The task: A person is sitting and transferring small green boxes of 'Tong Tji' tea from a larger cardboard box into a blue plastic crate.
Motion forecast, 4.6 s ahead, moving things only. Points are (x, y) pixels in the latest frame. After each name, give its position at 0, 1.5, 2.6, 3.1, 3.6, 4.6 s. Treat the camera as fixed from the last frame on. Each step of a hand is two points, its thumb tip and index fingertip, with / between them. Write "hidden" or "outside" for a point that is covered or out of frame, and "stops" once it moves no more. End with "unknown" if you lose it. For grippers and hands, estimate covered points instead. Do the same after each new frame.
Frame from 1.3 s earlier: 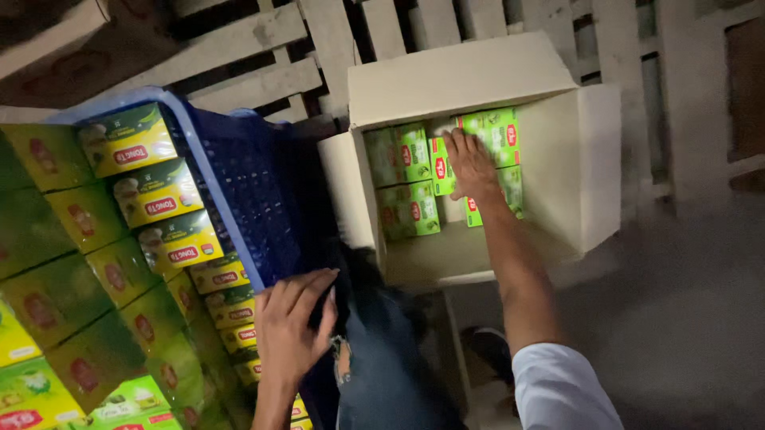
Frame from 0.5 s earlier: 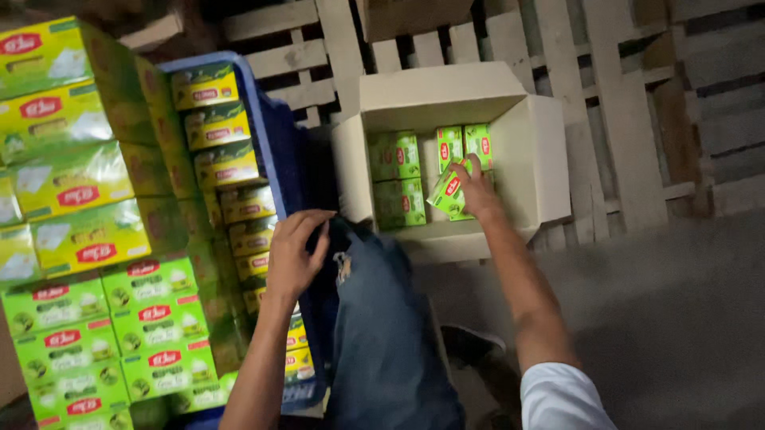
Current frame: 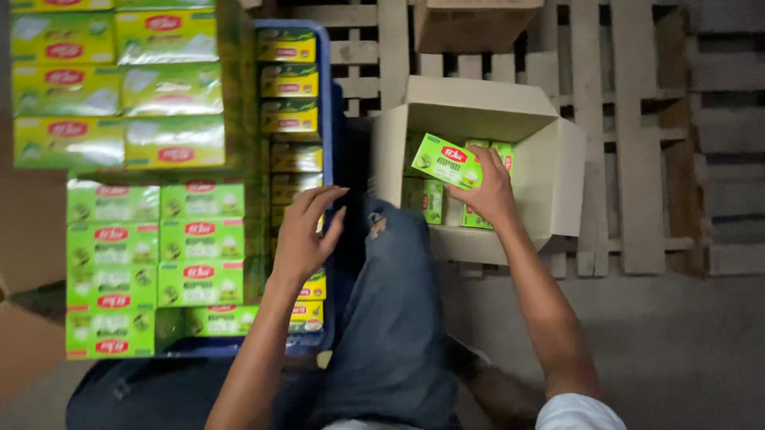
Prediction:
green Tong Tji tea box: (447, 162) (227, 300) (216, 317) stops
left hand: (343, 211)/(347, 191) (221, 314)/(224, 293) (207, 303)/(125, 282) (217, 269)/(124, 266) (183, 283)/(146, 264) (193, 275)/(146, 251)
right hand: (448, 186)/(466, 148) (309, 264)/(297, 228) (304, 272)/(296, 243) (306, 264)/(299, 241) (284, 280)/(275, 250) (223, 343)/(189, 274)

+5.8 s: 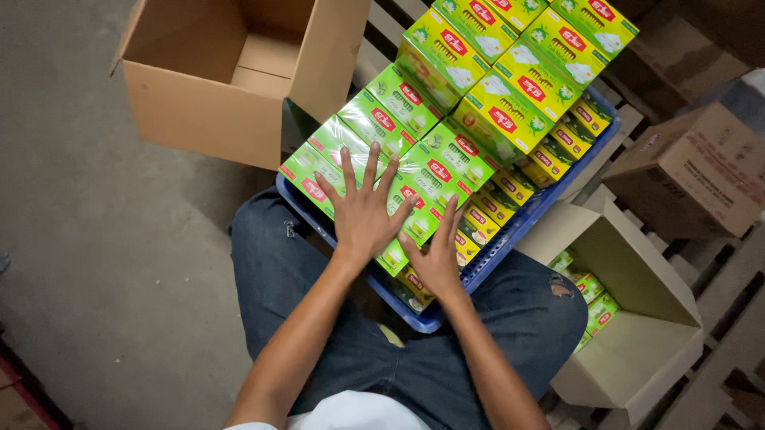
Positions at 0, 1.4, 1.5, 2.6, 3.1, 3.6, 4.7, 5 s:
green Tong Tji tea box: hidden (569, 303) (569, 303) (589, 301) (640, 280) (498, 278) (404, 109) (411, 101)
left hand: (415, 198)/(397, 159) (539, 263)/(562, 261) (544, 263)/(561, 260) (548, 264)/(558, 262) (549, 278)/(569, 262) (488, 313)/(509, 250) (382, 118)/(429, 96) (411, 106)/(435, 92)
right hand: (403, 233)/(458, 193) (552, 336)/(556, 331) (549, 333)/(557, 327) (572, 303)/(601, 322) (623, 302)/(682, 295) (502, 313)/(524, 252) (485, 247)/(506, 217) (484, 248)/(501, 219)

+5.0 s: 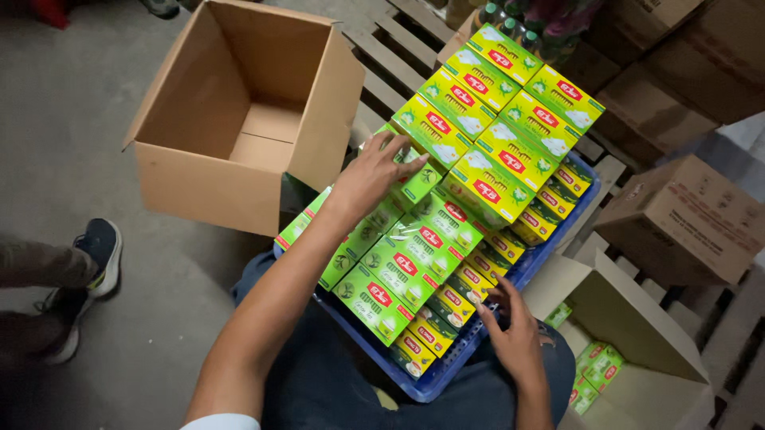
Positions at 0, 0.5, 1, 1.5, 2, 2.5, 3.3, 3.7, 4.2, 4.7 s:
green Tong Tji tea box: (559, 389) (559, 389) (559, 389) (559, 389) (559, 389) (559, 389) (559, 389) (559, 389) (557, 390) (562, 372)
left hand: (405, 172)/(427, 159) (373, 177)/(416, 156) (398, 193)/(436, 150) (398, 198)/(434, 148) (393, 205)/(433, 148) (527, 301)/(561, 294) (553, 310)/(571, 303) (545, 304)/(567, 292) (548, 303)/(567, 292) (557, 305)/(578, 301)
right hand: (481, 305)/(497, 275) (489, 305)/(513, 273) (489, 307)/(508, 275) (484, 305)/(497, 278) (489, 309)/(494, 284) (574, 398)/(587, 379) (567, 397)/(570, 381) (566, 385)/(557, 365) (570, 401)/(560, 367) (580, 370)/(582, 377)

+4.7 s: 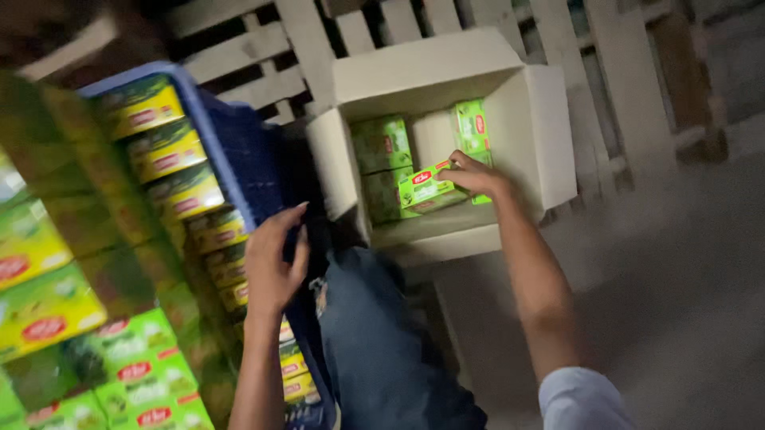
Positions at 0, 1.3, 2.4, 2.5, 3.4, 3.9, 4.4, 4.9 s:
green Tong Tji tea box: (429, 188) (71, 364) (50, 369) (65, 352) (49, 368) stops
green Tong Tji tea box: (480, 179) (480, 179) (480, 179) (480, 179) (480, 179) (480, 179) (475, 177) (456, 181)
left hand: (303, 229)/(306, 207) (104, 368)/(63, 337) (91, 354)/outside (97, 340)/outside (199, 345)/(143, 320) (308, 212)/(307, 191) (293, 195)/(299, 176) (295, 192)/(298, 172)
right hand: (432, 175)/(449, 165) (270, 237)/(270, 216) (254, 262)/(254, 245) (251, 264)/(250, 248) (358, 236)/(350, 217) (474, 179)/(477, 165) (451, 183)/(484, 173) (435, 195)/(488, 171)

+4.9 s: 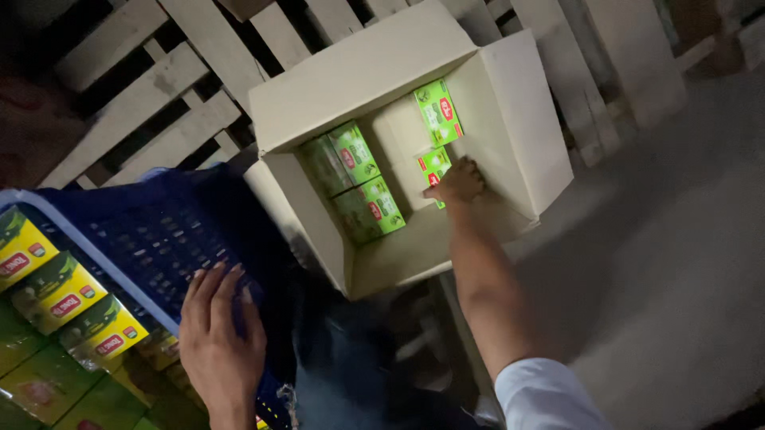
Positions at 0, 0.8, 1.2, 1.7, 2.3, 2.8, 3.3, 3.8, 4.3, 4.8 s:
green Tong Tji tea box: (438, 176) (405, 165) (341, 242) outside outside outside outside outside outside outside
left hand: (240, 292)/(237, 269) (240, 319)/(239, 297) (253, 429)/(225, 400) outside outside outside outside outside outside outside
right hand: (418, 197)/(470, 156) (401, 177)/(428, 152) (375, 253)/(360, 196) outside outside outside outside outside outside outside

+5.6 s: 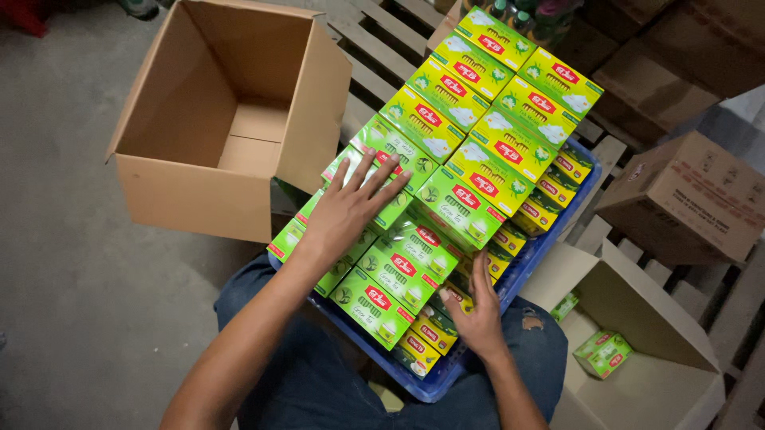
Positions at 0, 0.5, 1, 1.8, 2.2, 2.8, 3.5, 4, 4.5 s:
green Tong Tji tea box: (602, 355) (602, 355) (602, 355) (602, 355) (602, 355) (602, 355) (592, 349) (621, 353) (659, 327)
left hand: (351, 201)/(407, 176) (349, 202)/(407, 175) (401, 226)/(406, 172) (519, 284)/(543, 235) (552, 305)/(576, 281) (532, 302)/(560, 300) (548, 307)/(572, 299) (544, 307)/(576, 305) (544, 312)/(588, 308)
right hand: (445, 294)/(482, 253) (446, 292)/(484, 247) (452, 290)/(484, 248) (618, 348)/(631, 336) (568, 377)/(579, 373) (578, 367)/(599, 384) (557, 357)/(600, 367) (601, 364)/(632, 366) (649, 367)/(702, 346)

